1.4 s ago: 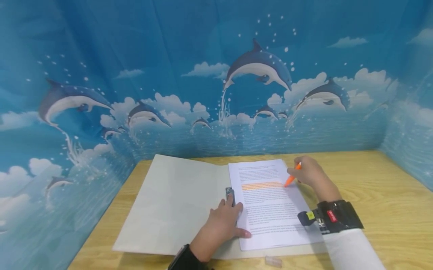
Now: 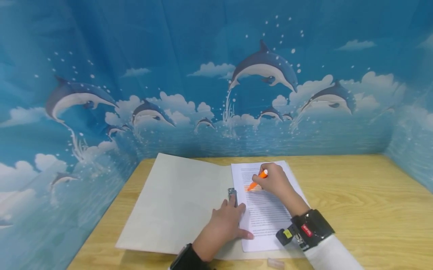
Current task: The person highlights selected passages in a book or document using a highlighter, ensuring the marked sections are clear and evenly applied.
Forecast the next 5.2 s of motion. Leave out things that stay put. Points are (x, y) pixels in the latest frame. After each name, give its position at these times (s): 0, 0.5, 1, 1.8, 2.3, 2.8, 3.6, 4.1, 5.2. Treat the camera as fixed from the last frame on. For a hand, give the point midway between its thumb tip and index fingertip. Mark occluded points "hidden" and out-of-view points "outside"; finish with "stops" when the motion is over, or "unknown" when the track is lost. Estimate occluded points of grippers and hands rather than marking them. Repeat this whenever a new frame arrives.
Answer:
orange highlighter: (256, 181) (254, 183) (256, 184) (267, 183) (274, 182) (282, 181) (295, 180) (296, 179) (254, 186)
right hand: (256, 179) (253, 181) (256, 182) (266, 180) (274, 177) (280, 177) (292, 173) (292, 174) (253, 182)

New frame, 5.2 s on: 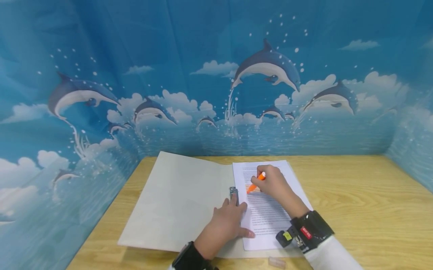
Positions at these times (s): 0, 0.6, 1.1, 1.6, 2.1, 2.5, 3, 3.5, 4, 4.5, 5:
orange highlighter: (256, 184) (256, 185) (263, 184) (270, 183) (276, 182) (281, 182) (287, 181) (294, 180) (298, 180) (293, 181) (259, 184)
right hand: (255, 181) (257, 182) (263, 180) (270, 179) (276, 177) (281, 177) (286, 176) (293, 175) (296, 175) (288, 173) (257, 181)

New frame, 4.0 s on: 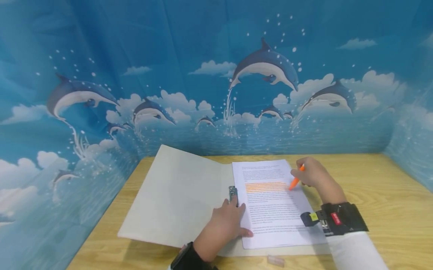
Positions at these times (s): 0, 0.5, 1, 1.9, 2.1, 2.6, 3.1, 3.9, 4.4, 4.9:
orange highlighter: (296, 179) (292, 180) (258, 184) (254, 186) (254, 187) (256, 187) (262, 186) (274, 186) (281, 185) (289, 186)
left hand: (247, 221) (244, 230) (243, 233) (240, 236) stops
right hand: (295, 174) (286, 172) (255, 180) (252, 184) (253, 184) (256, 183) (262, 182) (274, 181) (280, 181) (288, 181)

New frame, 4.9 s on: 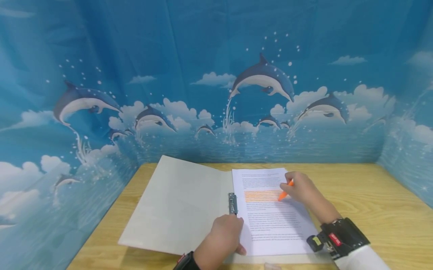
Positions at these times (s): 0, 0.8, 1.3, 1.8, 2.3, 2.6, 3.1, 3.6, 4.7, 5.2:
orange highlighter: (286, 192) (299, 191) (293, 186) (255, 192) (253, 193) (253, 194) (254, 193) (257, 194) (271, 193) (278, 193)
right hand: (285, 187) (299, 186) (292, 184) (255, 188) (253, 191) (253, 191) (253, 191) (257, 190) (271, 190) (277, 190)

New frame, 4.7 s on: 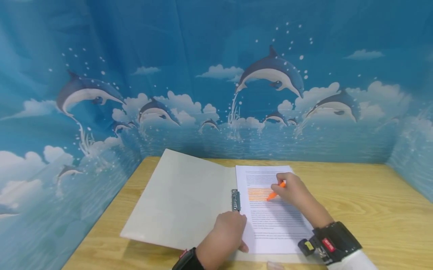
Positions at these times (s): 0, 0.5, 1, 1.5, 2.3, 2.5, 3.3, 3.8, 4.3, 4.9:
orange highlighter: (276, 192) (282, 192) (288, 193) (295, 193) (304, 193) (304, 192) (258, 190) (257, 193) (257, 194) (263, 194)
right hand: (276, 188) (282, 188) (289, 189) (295, 188) (304, 189) (304, 189) (259, 187) (259, 190) (259, 191) (265, 190)

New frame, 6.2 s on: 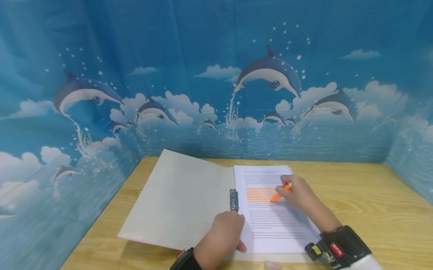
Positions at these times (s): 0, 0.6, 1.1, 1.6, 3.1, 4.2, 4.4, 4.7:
orange highlighter: (281, 194) (291, 194) (298, 194) (302, 194) (256, 195) (262, 196) (264, 196) (269, 196)
right hand: (282, 190) (291, 191) (299, 191) (302, 190) (256, 192) (262, 193) (264, 193) (270, 192)

